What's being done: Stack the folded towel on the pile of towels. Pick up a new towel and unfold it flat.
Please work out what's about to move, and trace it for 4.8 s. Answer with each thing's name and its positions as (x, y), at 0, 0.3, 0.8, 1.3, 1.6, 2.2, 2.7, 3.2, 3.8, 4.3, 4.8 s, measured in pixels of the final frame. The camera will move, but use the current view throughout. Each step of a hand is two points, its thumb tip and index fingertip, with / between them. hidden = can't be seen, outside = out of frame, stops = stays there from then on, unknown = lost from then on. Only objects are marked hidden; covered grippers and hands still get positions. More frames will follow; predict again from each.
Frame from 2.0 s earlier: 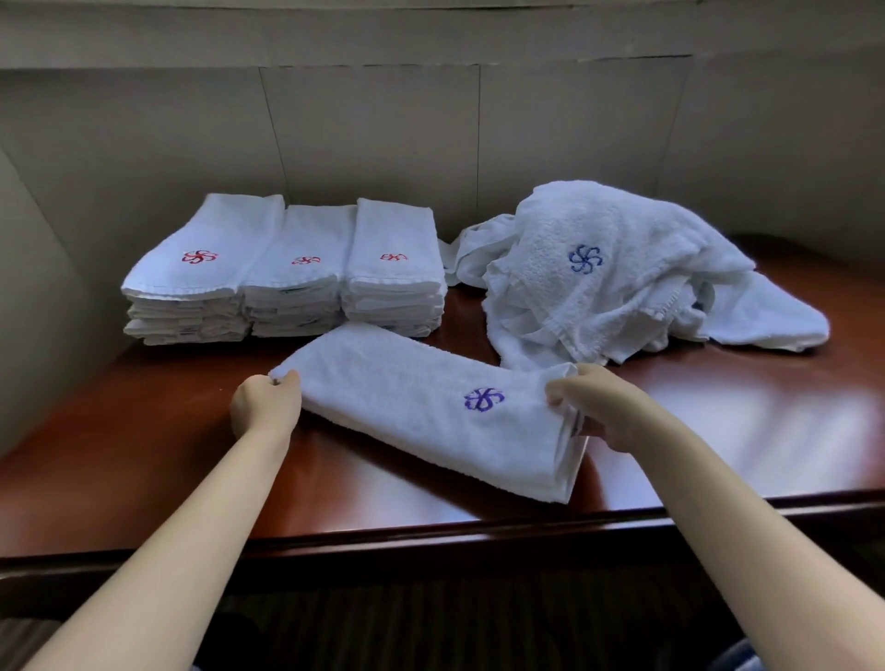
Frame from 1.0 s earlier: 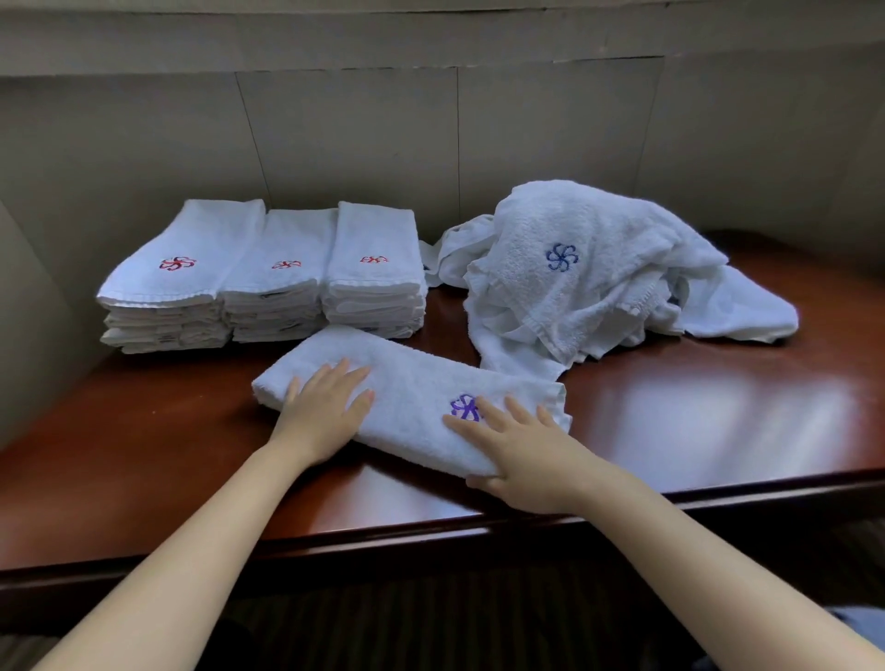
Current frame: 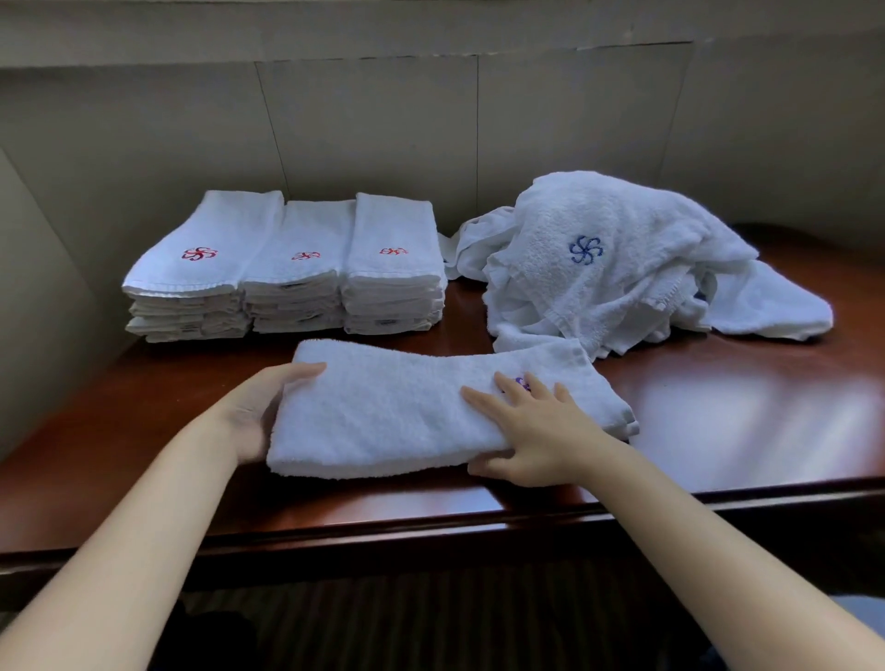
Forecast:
white towel with purple flower: (440, 408) (435, 406) (435, 410) (418, 436) (422, 472) (392, 450) (302, 214) (309, 253) (314, 239) (298, 224) (302, 224)
left hand: (333, 374)/(337, 386) (332, 385)/(315, 403) (324, 411)/(331, 404) (242, 388)/(246, 399) (310, 394)/(246, 366) (327, 392)/(329, 332) (219, 122)/(186, 94) (276, 234)/(264, 217) (292, 235)/(260, 222) (279, 287)/(274, 237) (472, 319)/(470, 276)
right hand: (467, 463)/(461, 386) (478, 405)/(481, 367) (475, 400)/(482, 366) (467, 395)/(483, 393) (443, 421)/(456, 420) (422, 393)/(402, 353) (332, 147)/(319, 117) (326, 220)/(332, 210) (342, 216)/(346, 195) (306, 268)/(310, 249) (543, 309)/(565, 277)

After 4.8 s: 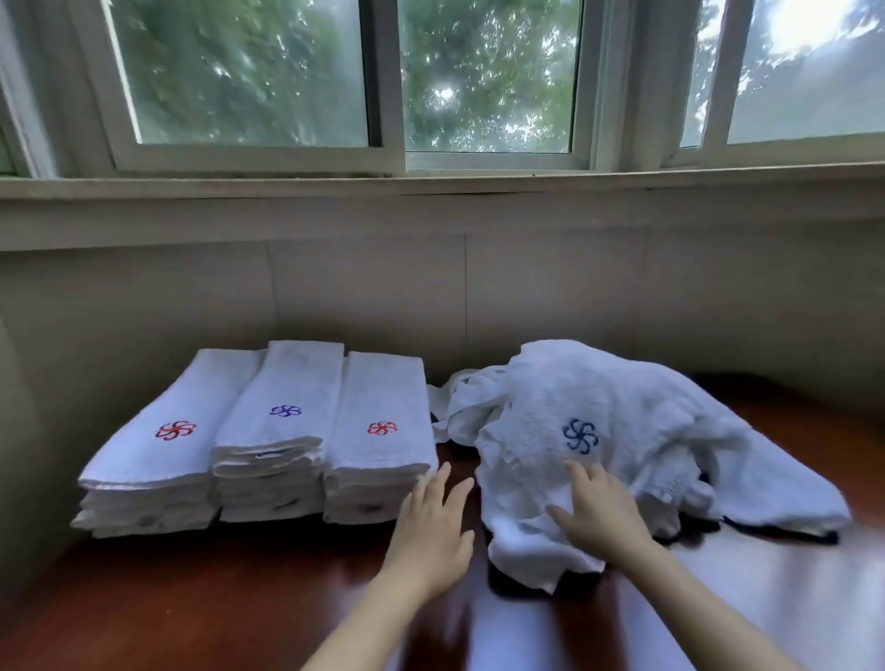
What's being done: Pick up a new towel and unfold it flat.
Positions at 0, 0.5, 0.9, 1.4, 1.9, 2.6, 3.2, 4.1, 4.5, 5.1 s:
white towel with blue flower: (608, 412) (633, 425) (672, 448) (616, 539) (550, 659) outside (446, 661) outside outside outside
crumpled plain white towel: hidden hidden hidden hidden (689, 518) (689, 518) (701, 558) (730, 525) stops
left hand: (469, 522)/(466, 466) (542, 487)/(570, 519) (569, 493)/(587, 464) outside (202, 620)/(226, 597) outside/(447, 609) (518, 670)/(508, 580) (438, 652)/(445, 560) (229, 630)/(247, 611) outside
right hand: (545, 502)/(565, 461) (615, 528)/(632, 541) (618, 563)/(641, 599) (641, 597)/(609, 516) outside outside (593, 561)/(609, 502) (435, 627)/(451, 614) outside/(428, 658) outside

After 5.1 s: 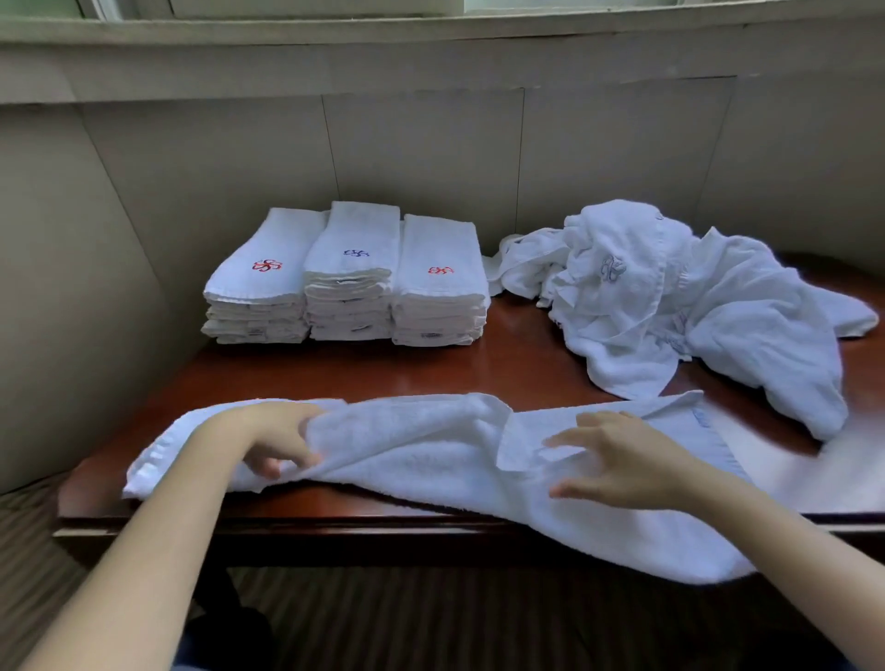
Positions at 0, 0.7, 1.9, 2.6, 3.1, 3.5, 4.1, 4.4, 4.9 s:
white towel with blue flower: (449, 457) (469, 436) (467, 304) (475, 475) (478, 475) (468, 473) (450, 462) (457, 459) (450, 431)
left hand: (312, 458)/(337, 424) (291, 373)/(297, 377) (278, 374)/(246, 362) (318, 408)/(308, 419) (226, 400)/(230, 381) (247, 401)/(202, 384) (232, 347)/(222, 350) (194, 342)/(204, 343) (200, 392)/(208, 381)
right hand: (545, 488)/(537, 450) (639, 392)/(645, 392) (675, 359)/(692, 352) (558, 395)/(574, 407) (489, 408)/(485, 401) (532, 373)/(539, 360) (541, 370)/(545, 361) (545, 357)/(546, 354) (553, 378)/(552, 367)

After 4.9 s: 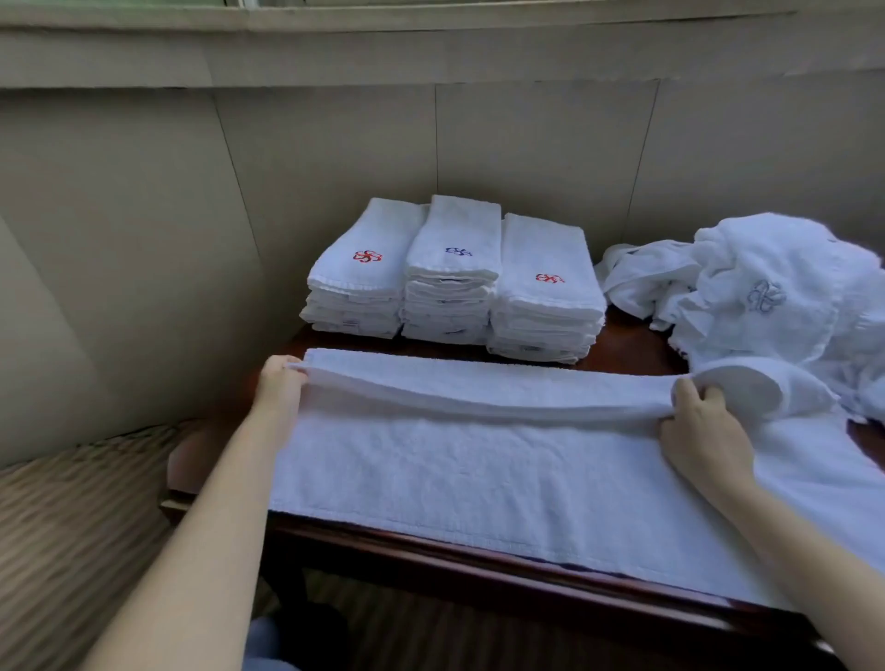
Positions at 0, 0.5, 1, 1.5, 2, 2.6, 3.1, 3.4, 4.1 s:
white towel with blue flower: (553, 463) (560, 468) (559, 476) (515, 466) (529, 464) (540, 475) (576, 483) (561, 473) (545, 417)
left hand: (298, 380)/(306, 370) (291, 400)/(300, 364) (372, 381)/(353, 383) (563, 418)/(551, 392) (577, 429)/(561, 392) (593, 448)/(573, 401) (576, 575)/(590, 488) (457, 535)/(476, 520) (295, 358)/(291, 371)
right hand: (681, 419)/(682, 407) (682, 441)/(679, 438) (697, 459)/(694, 439) (852, 463)/(843, 428) outside/(873, 472) (674, 459)/(664, 425) (600, 581)/(569, 504) (594, 557)/(591, 542) (643, 398)/(638, 388)

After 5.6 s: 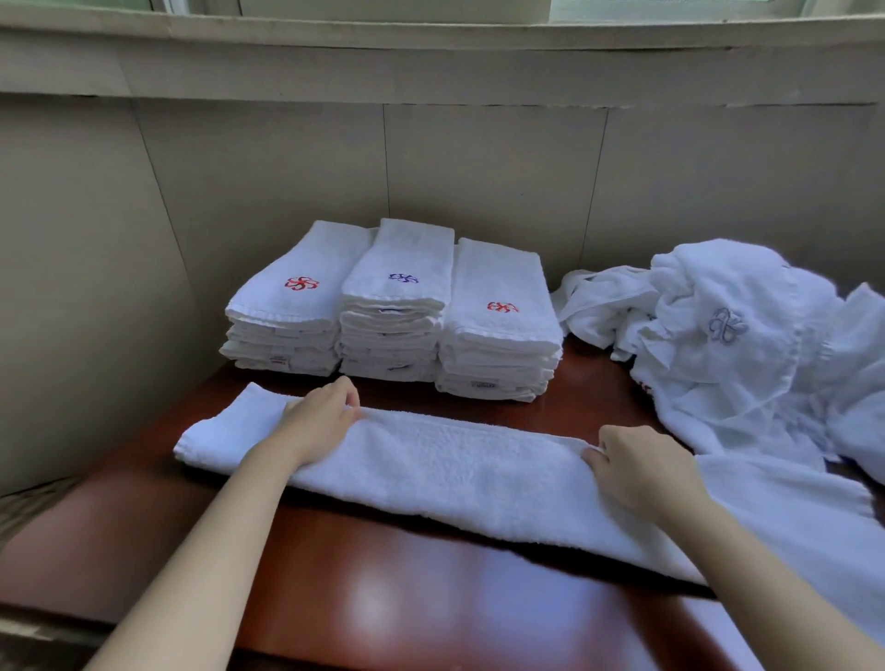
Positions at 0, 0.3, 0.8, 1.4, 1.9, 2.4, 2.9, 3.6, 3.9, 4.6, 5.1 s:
white towel with blue flower: (519, 484) (516, 478) (523, 481) (540, 508) (566, 518) (561, 513) (557, 513) (620, 533) (645, 524) (768, 572) (768, 576)
left hand: (358, 401)/(354, 411) (358, 395)/(362, 394) (559, 456)/(539, 433) (573, 510)/(572, 457) (537, 448)/(536, 433) (301, 419)/(295, 407) (224, 407)/(180, 414) (512, 526)/(564, 487) (489, 538)/(550, 500) (539, 520)/(573, 461) (578, 530)/(604, 472)
right hand: (585, 436)/(616, 459) (589, 423)/(617, 446) (655, 457)/(653, 451) outside (601, 520)/(603, 478) (491, 487)/(490, 442) (462, 489)/(456, 446) (628, 417)/(590, 459) (691, 478)/(709, 455) outside outside

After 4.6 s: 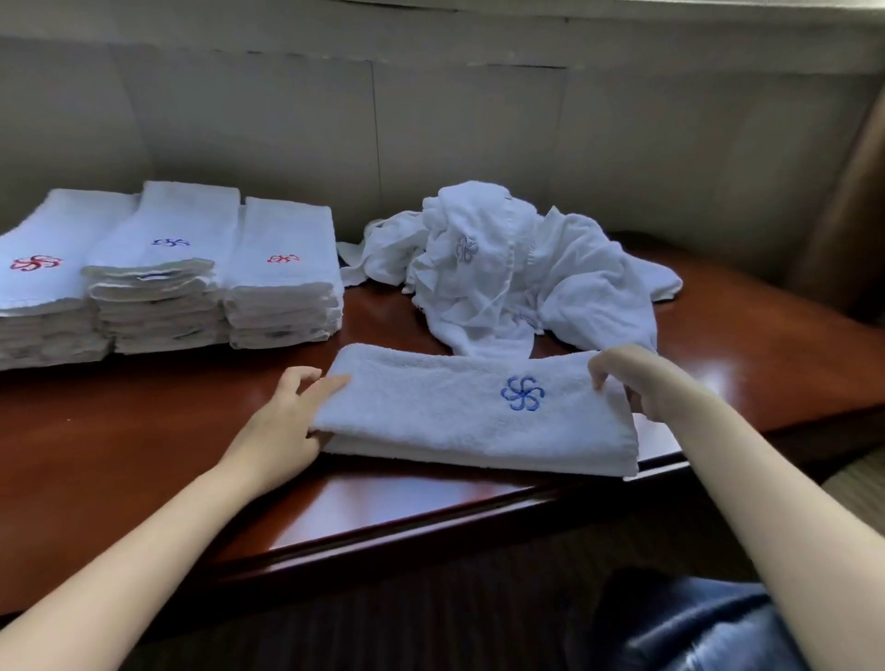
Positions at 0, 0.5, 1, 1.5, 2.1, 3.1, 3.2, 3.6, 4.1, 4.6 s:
white towel with blue flower: (477, 411) (478, 413) (440, 406) (438, 407) (437, 459) (297, 221) (285, 231) (296, 252) (288, 242) (288, 244)
left hand: (322, 427)/(346, 374) (348, 423)/(363, 374) (306, 378)/(296, 360) (342, 377)/(275, 336) (365, 396)/(361, 369) (210, 113)/(191, 88) (226, 171)/(204, 165) (250, 235)/(246, 204) (261, 221)/(254, 214) (284, 236)/(257, 224)
right hand: (600, 388)/(598, 376) (590, 393)/(580, 382) (570, 389)/(562, 386) (483, 388)/(485, 369) (439, 382)/(421, 382) (322, 161)/(315, 130) (303, 184)/(304, 170) (287, 199)/(300, 203) (301, 221)/(323, 197) (249, 208)/(246, 197)

